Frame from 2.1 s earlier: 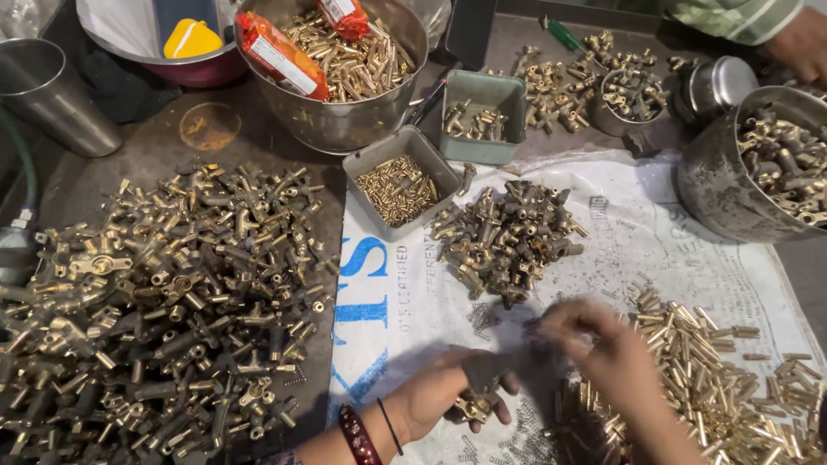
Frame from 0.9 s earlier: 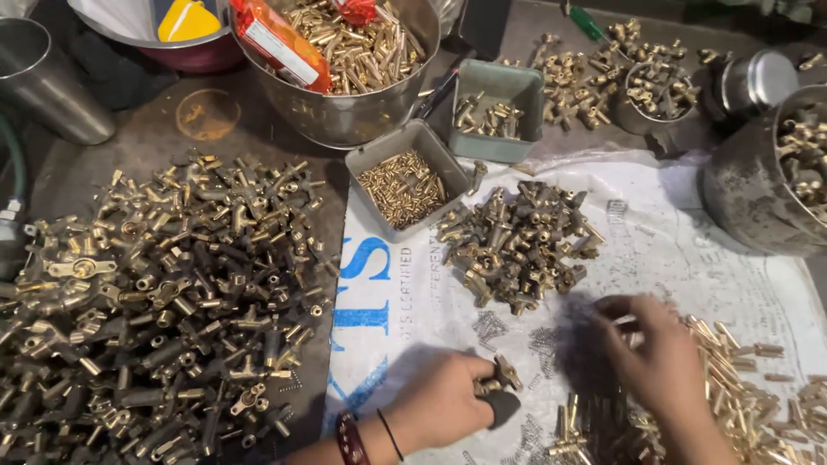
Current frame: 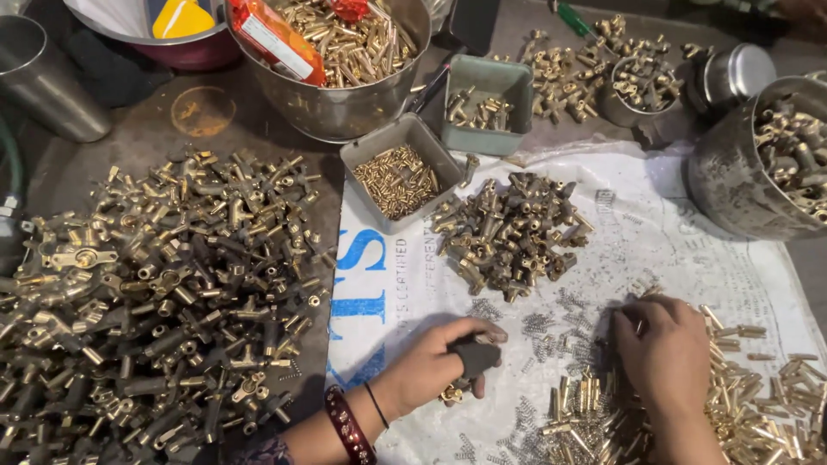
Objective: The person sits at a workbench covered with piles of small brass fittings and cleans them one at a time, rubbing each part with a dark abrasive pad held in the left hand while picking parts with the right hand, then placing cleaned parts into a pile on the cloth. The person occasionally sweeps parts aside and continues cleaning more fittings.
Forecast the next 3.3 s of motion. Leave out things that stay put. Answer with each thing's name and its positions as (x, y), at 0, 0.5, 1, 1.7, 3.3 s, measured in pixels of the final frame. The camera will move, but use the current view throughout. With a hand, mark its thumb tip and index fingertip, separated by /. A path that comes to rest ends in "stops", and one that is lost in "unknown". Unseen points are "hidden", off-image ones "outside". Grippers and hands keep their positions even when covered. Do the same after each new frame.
dark abrasive pad: (477, 355) (488, 387) (483, 367) (449, 317) (295, 249)
handful of brass fittings: (463, 375) (483, 372) (463, 387) (453, 359) hidden
left hand: (491, 355)/(504, 346) (498, 385)/(495, 378) (487, 368)/(497, 370) (460, 303)/(479, 339) (324, 280)/(332, 251)
right hand: (618, 319)/(632, 309) (528, 359)/(525, 345) (509, 385)/(514, 359) (637, 288)/(640, 279) (562, 381)/(567, 369)

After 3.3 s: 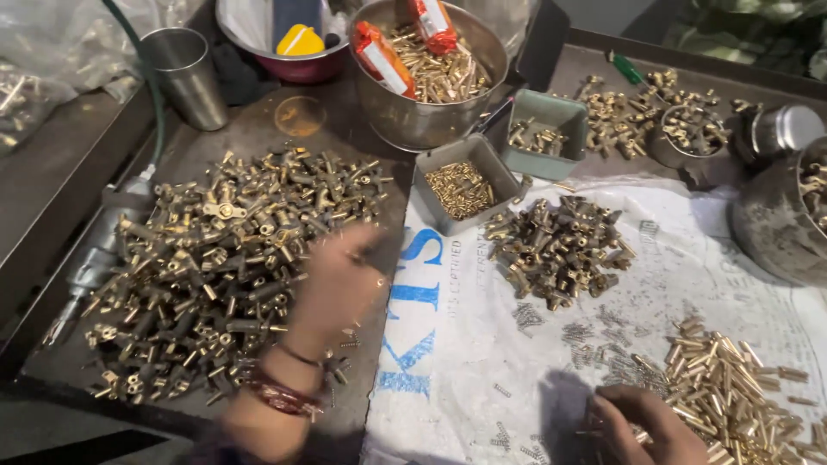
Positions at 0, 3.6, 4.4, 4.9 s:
dark abrasive pad: (372, 240) (521, 263) (502, 242) (517, 251)
small pile of brass fittings: (558, 248) (558, 248) (568, 255) (572, 284)
left hand: (393, 269)/(402, 245) (508, 269)/(491, 215) (509, 236)/(509, 205) (521, 241)/(517, 204)
right hand: (598, 403)/(604, 392) (648, 396)/(660, 371) (539, 215)/(535, 201) (649, 216)/(642, 202)

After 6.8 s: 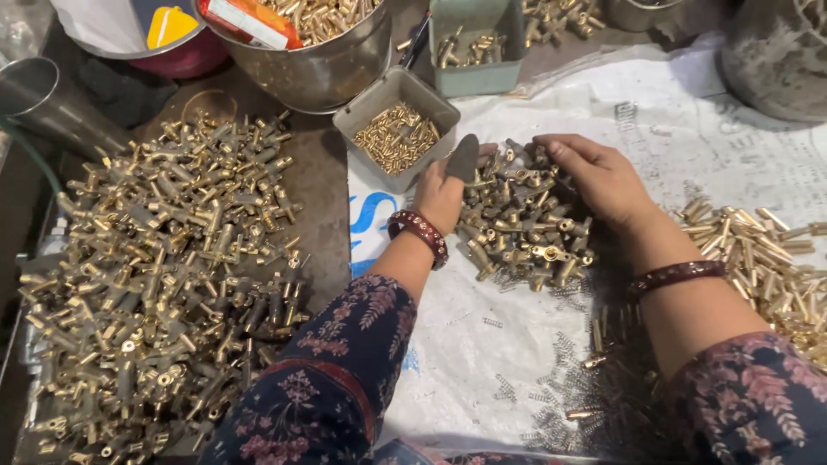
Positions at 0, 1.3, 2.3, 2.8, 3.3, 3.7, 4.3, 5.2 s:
dark abrasive pad: (463, 158) (412, 205) (421, 199) (428, 205) (442, 240) (454, 271) (476, 325) (433, 308)
small pile of brass fittings: (527, 220) (513, 214) (517, 222) (528, 223) (528, 223) (521, 222) (514, 230) (534, 228)
handful of brass fittings: hidden hidden hidden hidden hidden hidden (483, 306) (421, 287)
left hand: (468, 142)/(493, 147) (403, 191)/(440, 178) (416, 185)/(449, 177) (423, 192)/(448, 183) (445, 278)/(484, 246) (457, 291)/(469, 277) (467, 325)/(481, 295) (433, 314)/(448, 287)
right hand: (553, 150)/(538, 144) (531, 247)/(551, 232) (530, 209)/(538, 190) (501, 224)/(506, 184) (715, 371)/(711, 349) (541, 205)/(558, 194) (519, 201)/(537, 186) (507, 395)/(494, 356)

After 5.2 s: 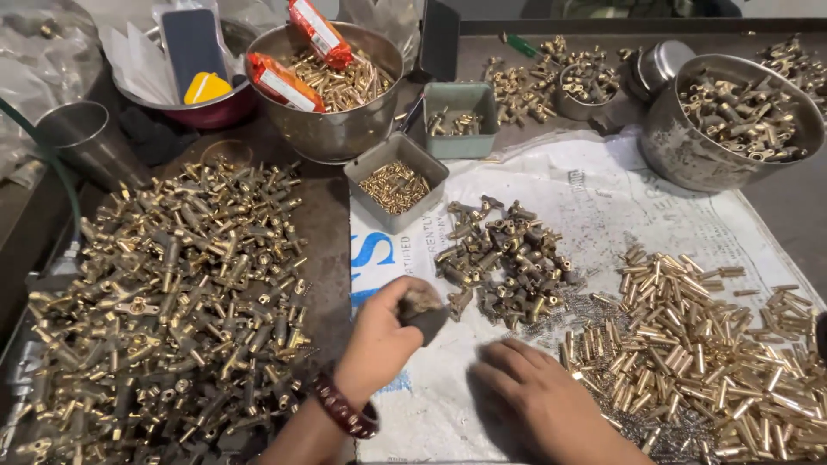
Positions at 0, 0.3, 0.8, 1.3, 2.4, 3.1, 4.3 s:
dark abrasive pad: (428, 322) (461, 423) (533, 377) (542, 382) (537, 397) (522, 345) (496, 322)
handful of brass fittings: (417, 304) (459, 410) (524, 357) (532, 359) (531, 373) (517, 373) (498, 351)
left hand: (427, 328)/(441, 303) (451, 416)/(460, 402) (524, 381)/(541, 362) (534, 379)/(544, 362) (536, 392)/(537, 379) (531, 343)/(539, 370) (502, 326)/(515, 336)
right hand: (493, 399)/(480, 364) (580, 407)/(557, 380) (597, 351)/(597, 326) (576, 347)/(574, 325) (571, 363)/(557, 355) (564, 392)/(558, 371) (594, 352)/(592, 322)

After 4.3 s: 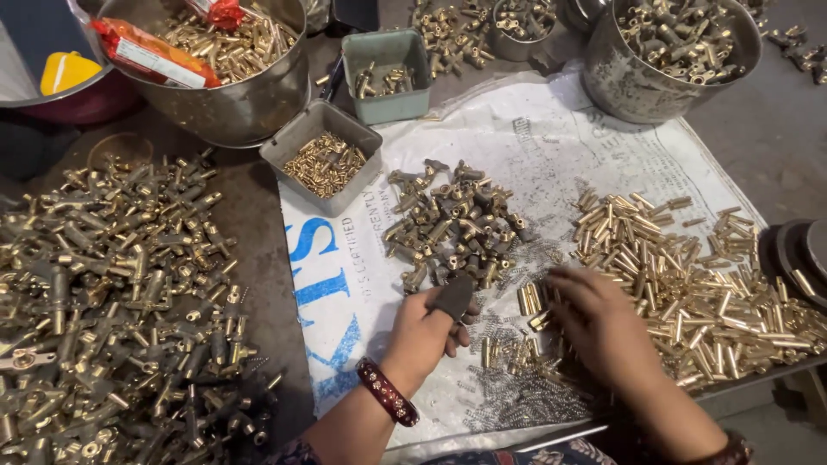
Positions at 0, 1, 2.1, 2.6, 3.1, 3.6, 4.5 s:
dark abrasive pad: (454, 296) (452, 302) (478, 315) (479, 312) (490, 346) (493, 358) (493, 340)
handful of brass fittings: (459, 325) (461, 339) (484, 354) (483, 344) (475, 330) (479, 336) (483, 323)
left hand: (459, 299)/(474, 306) (457, 299)/(478, 334) (481, 316)/(496, 330) (483, 315)/(489, 344) (487, 356)/(503, 332) (494, 350)/(501, 327) (484, 345)/(498, 311)
right hand: (553, 312)/(549, 282) (562, 281)/(572, 271) (501, 356)/(507, 335) (530, 227)/(532, 213) (562, 225)/(549, 208) (502, 331)/(502, 314) (542, 300)/(534, 287)

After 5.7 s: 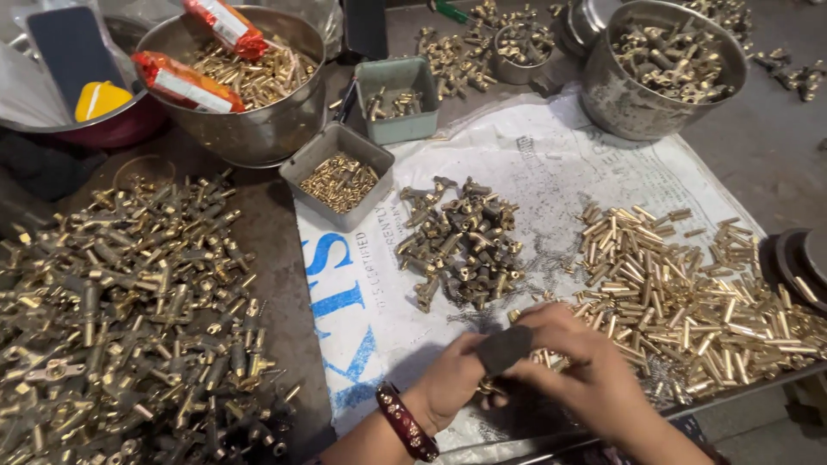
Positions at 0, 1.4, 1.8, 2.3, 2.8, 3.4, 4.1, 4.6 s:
dark abrasive pad: (504, 349) (474, 323) (487, 328) (490, 343) (511, 361) (508, 367) (504, 362) (505, 373)
handful of brass fittings: (492, 378) (479, 370) (484, 375) (491, 365) (494, 341) (493, 349) (490, 341) (498, 351)
left hand: (515, 361)/(519, 370) (475, 321)/(487, 342) (490, 320)/(509, 352) (491, 349)/(508, 350) (505, 367)/(517, 348) (502, 370)/(514, 345) (499, 362)/(507, 335) (501, 369)/(508, 339)
right hand: (521, 370)/(512, 347) (507, 367)/(505, 351) (514, 332)/(519, 320) (503, 229)/(503, 213) (581, 254)/(579, 237) (579, 285)/(583, 269) (533, 365)/(532, 332) (539, 356)/(530, 333)

